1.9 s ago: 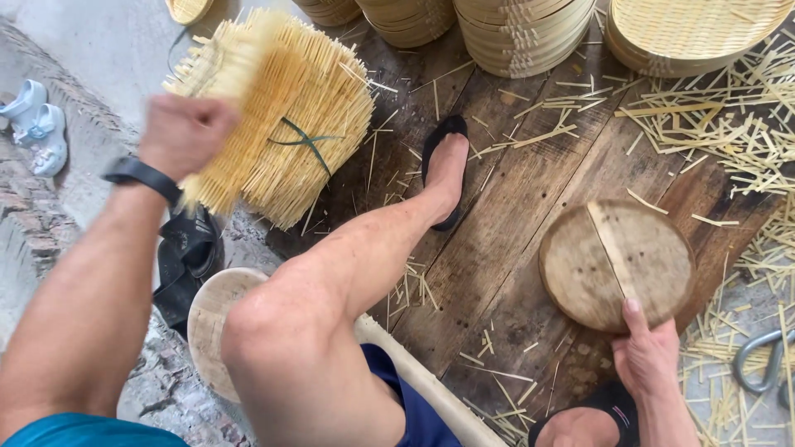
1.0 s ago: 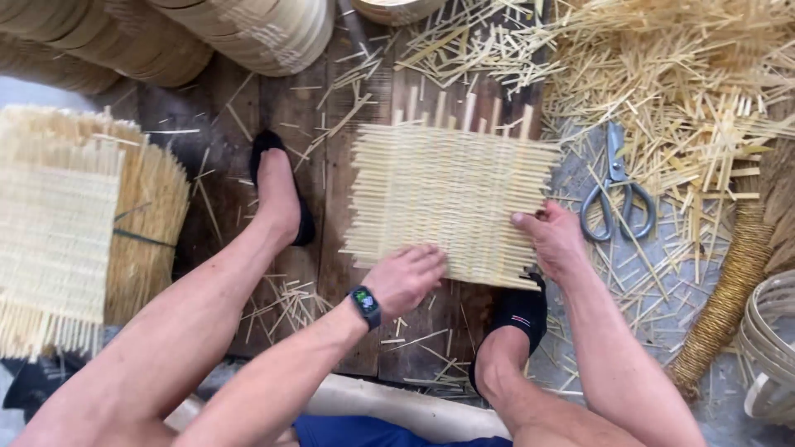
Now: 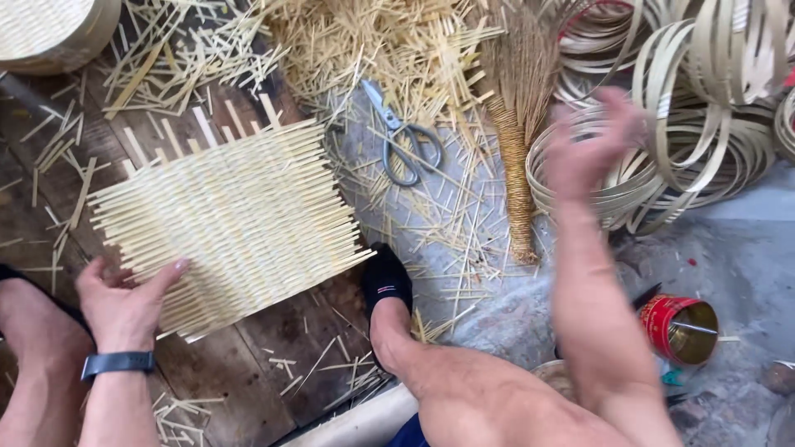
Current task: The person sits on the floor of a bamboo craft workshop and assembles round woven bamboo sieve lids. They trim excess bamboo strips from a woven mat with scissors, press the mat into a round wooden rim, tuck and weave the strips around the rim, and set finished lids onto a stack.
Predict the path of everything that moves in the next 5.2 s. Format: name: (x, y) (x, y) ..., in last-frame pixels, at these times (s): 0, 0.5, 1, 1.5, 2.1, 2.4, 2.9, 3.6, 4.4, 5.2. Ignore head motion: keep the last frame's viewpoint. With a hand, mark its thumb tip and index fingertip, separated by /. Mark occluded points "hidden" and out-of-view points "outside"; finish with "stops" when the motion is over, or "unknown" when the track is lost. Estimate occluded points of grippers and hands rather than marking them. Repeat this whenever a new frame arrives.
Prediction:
woven bamboo mat: (234, 223) (235, 238) (235, 238) (235, 238) (235, 238) (235, 238) (235, 238) (235, 238) (235, 238) (218, 208)
thin bamboo hoop: hidden (717, 155) (402, 370) (354, 356) (296, 289) (299, 272) (214, 205) (249, 212) (262, 218) (255, 220)
left hand: (174, 265)/(112, 256) (147, 225)/(103, 211) (259, 245)/(307, 237) (167, 234)/(246, 299) (161, 235)/(182, 260) (163, 228)/(186, 257) (114, 238)/(137, 257) (184, 248)/(174, 245) (195, 248)/(190, 252) (207, 157)/(209, 154)
right hand: (566, 122)/(595, 105) (653, 212)/(661, 207) (303, 319)/(295, 288) (245, 294)/(229, 290) (349, 171)/(357, 206) (357, 163)/(354, 202) (331, 171)/(323, 209) (314, 182)/(316, 169) (322, 186)/(325, 177) (253, 291)/(222, 251)

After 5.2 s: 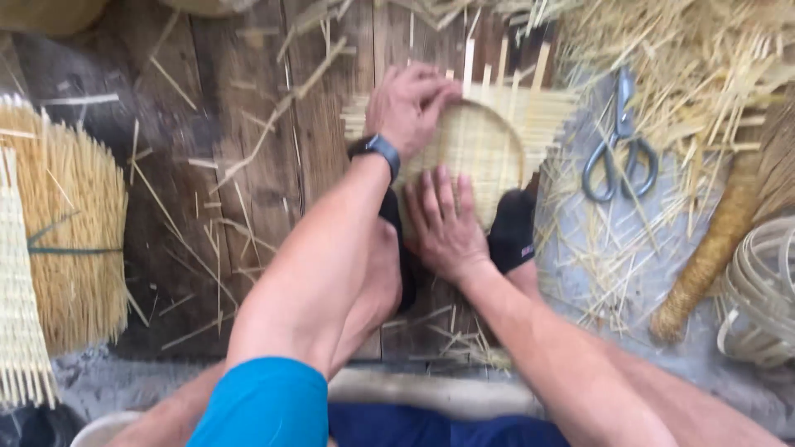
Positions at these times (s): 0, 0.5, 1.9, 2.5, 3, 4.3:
round wooden mold: hidden hidden (451, 157) (456, 174) (483, 178) (478, 170)
woven bamboo mat: (466, 149) (458, 152) (535, 170) (512, 185) (573, 193) (556, 177)
large metal scissors: (622, 137) (622, 137) (580, 168) (542, 201) (537, 162) (524, 150)
left hand: (457, 79)/(456, 74) (452, 100)/(448, 103) (477, 193)/(453, 114) (469, 199)/(463, 136) (480, 201)/(504, 136) (491, 209)/(501, 157)
right hand: (407, 229)/(412, 179) (467, 127)/(475, 101) (575, 213)/(577, 201) (548, 224)/(579, 212) (557, 177)/(595, 175) (561, 165)/(584, 177)

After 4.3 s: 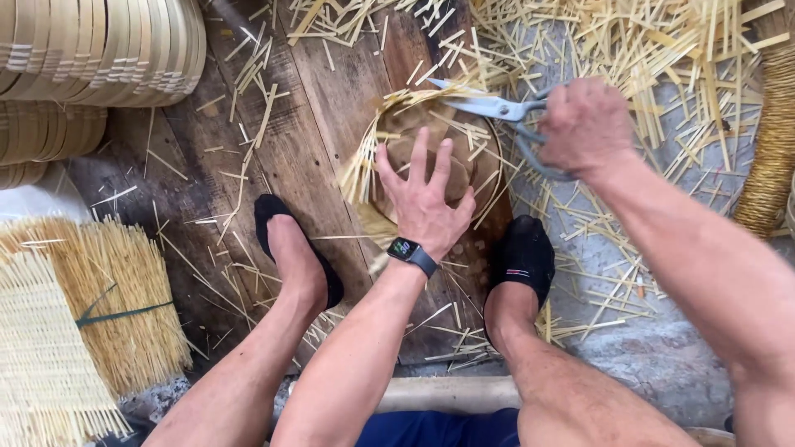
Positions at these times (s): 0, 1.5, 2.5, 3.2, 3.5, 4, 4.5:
round wooden mold: (435, 161) (437, 171) (425, 167) (426, 171) (434, 177) (421, 172) (431, 174)
large metal scissors: (515, 114) (513, 118) (540, 120) (546, 124) (540, 105) (575, 191) (530, 137)
left hand: (466, 195)/(449, 142) (432, 208)/(423, 135) (454, 210)/(456, 184) (447, 218)/(454, 197) (453, 228)/(459, 201) (465, 197)/(393, 139) (459, 216)/(431, 135)
right hand: (550, 119)/(582, 122) (552, 133)/(579, 106) (561, 124)/(589, 123) (549, 152)/(599, 124) (553, 145)/(597, 110) (577, 219)/(602, 209) (553, 147)/(584, 145)

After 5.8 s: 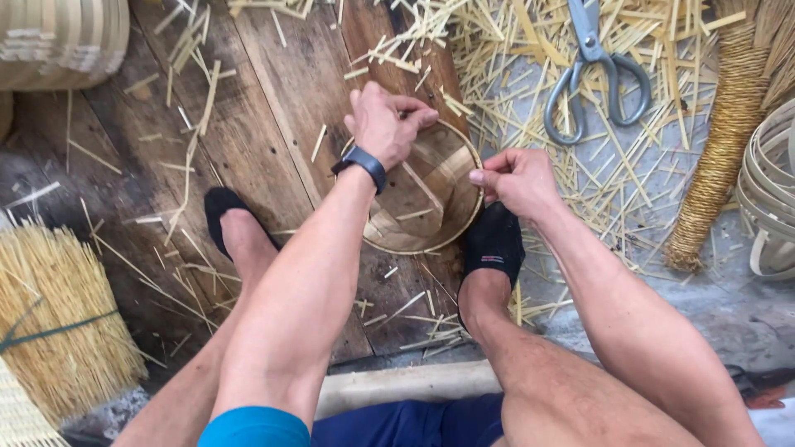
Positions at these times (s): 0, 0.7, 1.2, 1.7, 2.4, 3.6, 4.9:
round wooden mold: (416, 184) (408, 183) (402, 171) (410, 167) (564, 134) (572, 141) (367, 141)
woven bamboo mat: (416, 185) (411, 182) (406, 168) (389, 163) (370, 171) outside outside
thin bamboo hoop: (416, 185) (411, 182) (406, 168) (388, 164) (370, 171) outside outside
woven bamboo mat: (19, 410) (19, 410) (19, 410) (19, 410) (19, 410) (19, 410) outside
left hand: (438, 110)/(424, 109) (346, 179)/(340, 172) (369, 219)/(376, 211) (354, 207)/(350, 174) (431, 186)/(392, 148) outside outside
right hand: (474, 172)/(483, 171) (473, 180)/(480, 176) (465, 182)/(472, 176) (400, 211)/(454, 128) (541, 154)/(633, 107) (552, 167)/(645, 103) (448, 137)/(467, 115)

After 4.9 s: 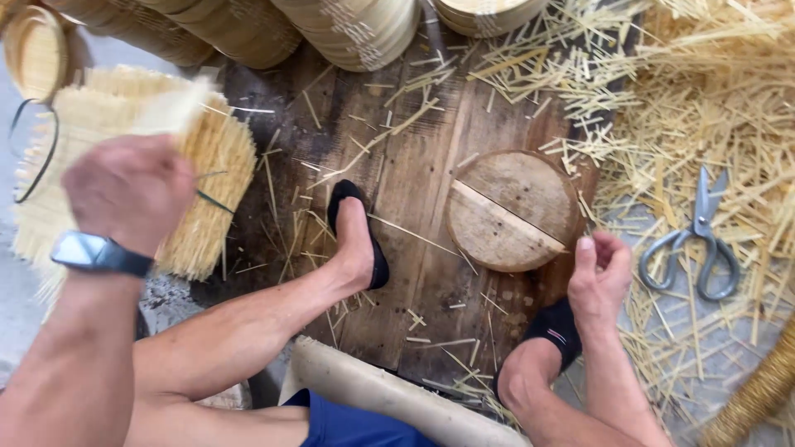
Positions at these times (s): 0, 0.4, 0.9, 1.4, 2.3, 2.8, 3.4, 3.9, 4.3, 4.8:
woven bamboo mat: (112, 155) (534, 216) (534, 215) (543, 224) stops
thin bamboo hoop: hidden hidden hidden outside outside (646, 301) (647, 384) (607, 291) (552, 229) (522, 224)
left hand: (176, 153)/(178, 163) (512, 297)/(534, 269) (453, 204)/(453, 192) (438, 187)/(404, 153) (598, 245)/(650, 277) (620, 261)/(600, 279) (579, 200)/(583, 268) (532, 187)/(523, 213) (474, 188)/(483, 185) (462, 205)/(460, 199)
right hand: (581, 242)/(596, 238) (585, 247)/(585, 239) (580, 245)/(593, 237) outside outside (646, 323)/(674, 301) (658, 274)/(680, 255) (789, 271)/(759, 316) (629, 248)/(637, 241) (589, 235)/(603, 219)

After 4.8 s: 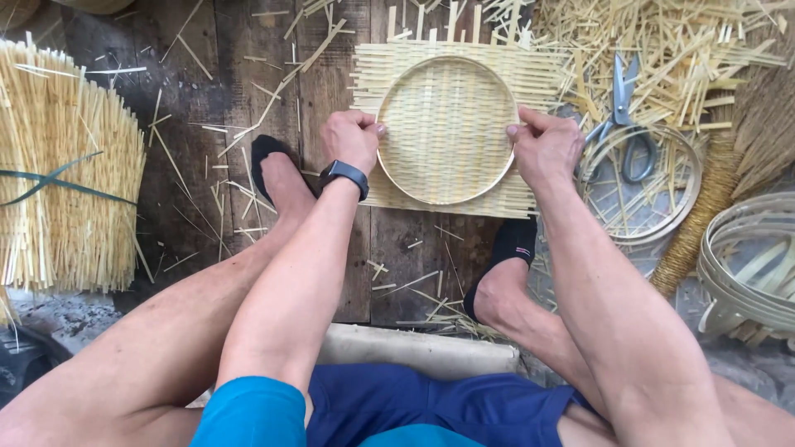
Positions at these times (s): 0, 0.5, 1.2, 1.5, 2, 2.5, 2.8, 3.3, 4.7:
large metal scissors: (621, 120) (621, 120) (621, 120) (621, 120) (621, 120) (621, 120) (621, 120) (621, 120) (540, 128)
woven bamboo mat: (450, 127) (450, 127) (450, 127) (457, 96) (443, 118) (465, 87) (471, 115) (460, 108) (468, 126)
thin bamboo hoop: (446, 130) (457, 123) (459, 137) (453, 115) (443, 132) (458, 97) hidden hidden hidden
small bunch of bamboo hoops: (640, 183) (640, 183) (640, 183) (640, 183) (640, 183) (640, 183) (623, 203) (747, 32) (730, 55)
left hand: (380, 124)/(376, 118) (390, 123)/(382, 115) (396, 109)/(393, 101) (444, 54)/(444, 45) (439, 51)/(434, 66) (476, 66)/(471, 25) (446, 172)/(472, 156) (475, 165)/(453, 80) (445, 163)/(481, 102)
right hand: (512, 126)/(523, 106) (525, 125)/(534, 114) (508, 131)/(523, 105) (411, 185)/(405, 140) (466, 64)/(470, 71) (643, 53)/(635, 58) (569, 232)/(589, 216) (655, 142)/(678, 129) (539, 152)/(567, 146)

